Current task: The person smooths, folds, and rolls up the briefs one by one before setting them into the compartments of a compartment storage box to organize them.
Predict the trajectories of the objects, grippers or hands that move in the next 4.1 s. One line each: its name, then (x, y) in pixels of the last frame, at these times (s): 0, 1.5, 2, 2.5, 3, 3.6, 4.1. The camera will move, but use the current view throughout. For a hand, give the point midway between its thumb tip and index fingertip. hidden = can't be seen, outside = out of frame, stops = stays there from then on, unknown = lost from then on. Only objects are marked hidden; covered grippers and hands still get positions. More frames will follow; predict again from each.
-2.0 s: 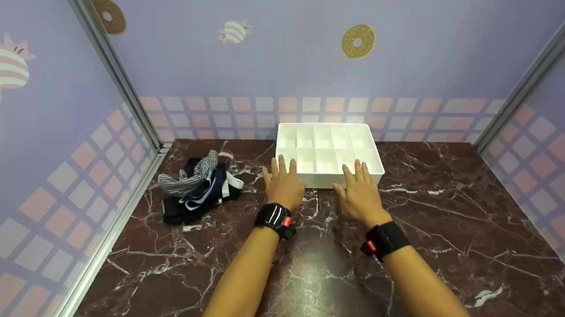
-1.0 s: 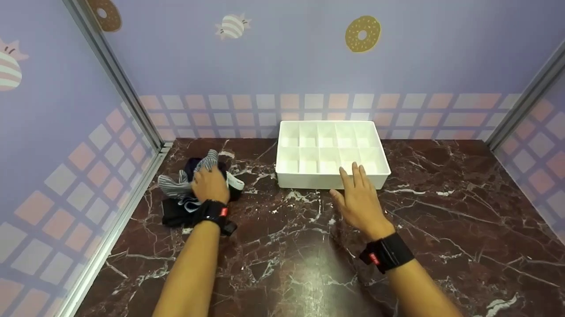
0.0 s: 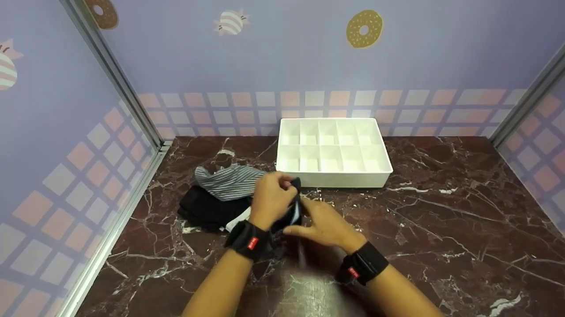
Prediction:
navy briefs with light blue waistband: (290, 210) (324, 224) (328, 235) stops
left hand: (288, 178) (283, 223) (266, 205) (301, 216) (285, 223) (308, 241) (299, 272)
right hand: (289, 206) (359, 234) (380, 216) (335, 228) (373, 243) (368, 223) (354, 237)

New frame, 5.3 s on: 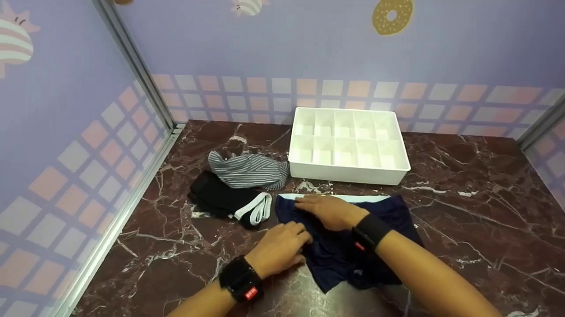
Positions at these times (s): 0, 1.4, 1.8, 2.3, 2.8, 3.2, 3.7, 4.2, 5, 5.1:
navy briefs with light blue waistband: (344, 241) (339, 230) (339, 231) (343, 231) (346, 231) (343, 231) (340, 230) (342, 232) (372, 225) (373, 225)
left hand: (304, 249) (355, 268) (402, 272) (425, 278) (313, 189) (296, 183) (281, 201) (276, 244) (320, 236) (332, 235)
right hand: (304, 206) (379, 205) (389, 209) (395, 205) (379, 205) (381, 204) (364, 192) (287, 184) (347, 163) (357, 162)

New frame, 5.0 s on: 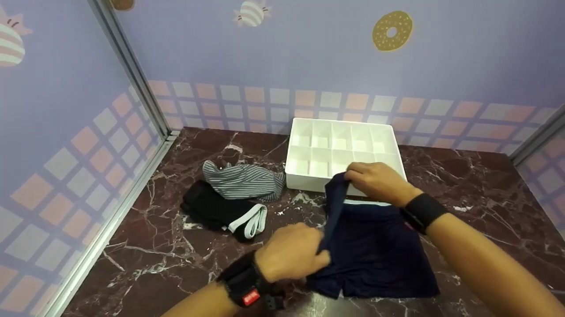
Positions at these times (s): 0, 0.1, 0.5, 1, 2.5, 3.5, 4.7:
navy briefs with light blue waistband: (371, 242) (372, 241) (382, 231) (387, 243) (363, 261) (335, 242) (334, 244)
left hand: (318, 253) (331, 252) (402, 263) (429, 284) (309, 256) (297, 232) (295, 264)
right hand: (345, 176) (355, 176) (406, 189) (416, 203) (373, 220) (367, 238) (378, 282)

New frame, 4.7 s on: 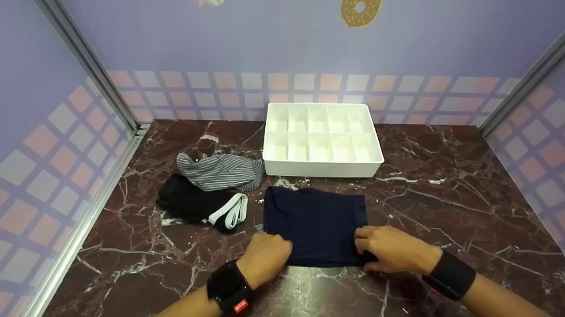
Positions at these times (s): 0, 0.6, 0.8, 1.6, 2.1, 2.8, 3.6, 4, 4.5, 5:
navy briefs with light blue waistband: (315, 226) (315, 232) (317, 235) (321, 222) (319, 218) (317, 218) (319, 218) (321, 225) (326, 232) (323, 230)
left hand: (277, 250) (278, 261) (275, 260) (277, 209) (278, 192) (291, 210) (287, 224) (288, 250) (315, 267) (315, 266)
right hand: (359, 259) (365, 259) (368, 260) (358, 210) (353, 197) (341, 213) (347, 207) (340, 198) (325, 189) (326, 217)

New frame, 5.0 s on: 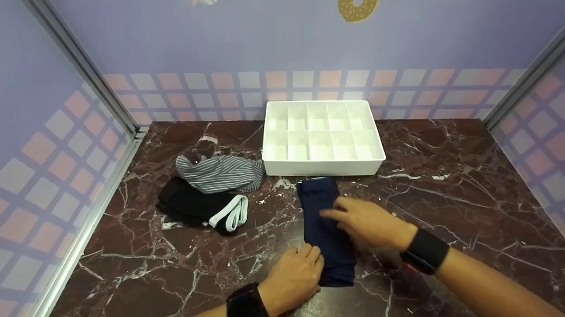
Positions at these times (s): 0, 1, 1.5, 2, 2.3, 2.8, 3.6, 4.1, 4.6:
navy briefs with light blue waistband: (325, 231) (322, 227) (322, 224) (321, 221) (320, 221) (320, 218) (320, 216) stops
left hand: (318, 268) (316, 253) (319, 250) (314, 260) (310, 254) (312, 243) (308, 244) (307, 236) (308, 234)
right hand: (327, 217) (332, 261) (331, 259) (330, 252) (331, 250) (325, 252) (325, 240) (320, 239) (323, 232)

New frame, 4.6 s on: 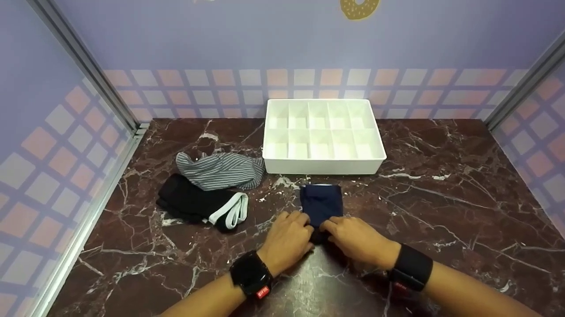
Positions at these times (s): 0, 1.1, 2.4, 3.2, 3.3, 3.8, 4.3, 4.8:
navy briefs with light blue waistband: (321, 211) (322, 222) (322, 234) (325, 232) (326, 231) (328, 228) (329, 221) (324, 216)
left hand: (308, 232) (312, 236) (307, 234) (313, 229) (313, 228) (311, 217) (312, 221) (319, 214)
right hand: (323, 231) (323, 238) (326, 234) (325, 224) (326, 221) (325, 215) (325, 202) (322, 214)

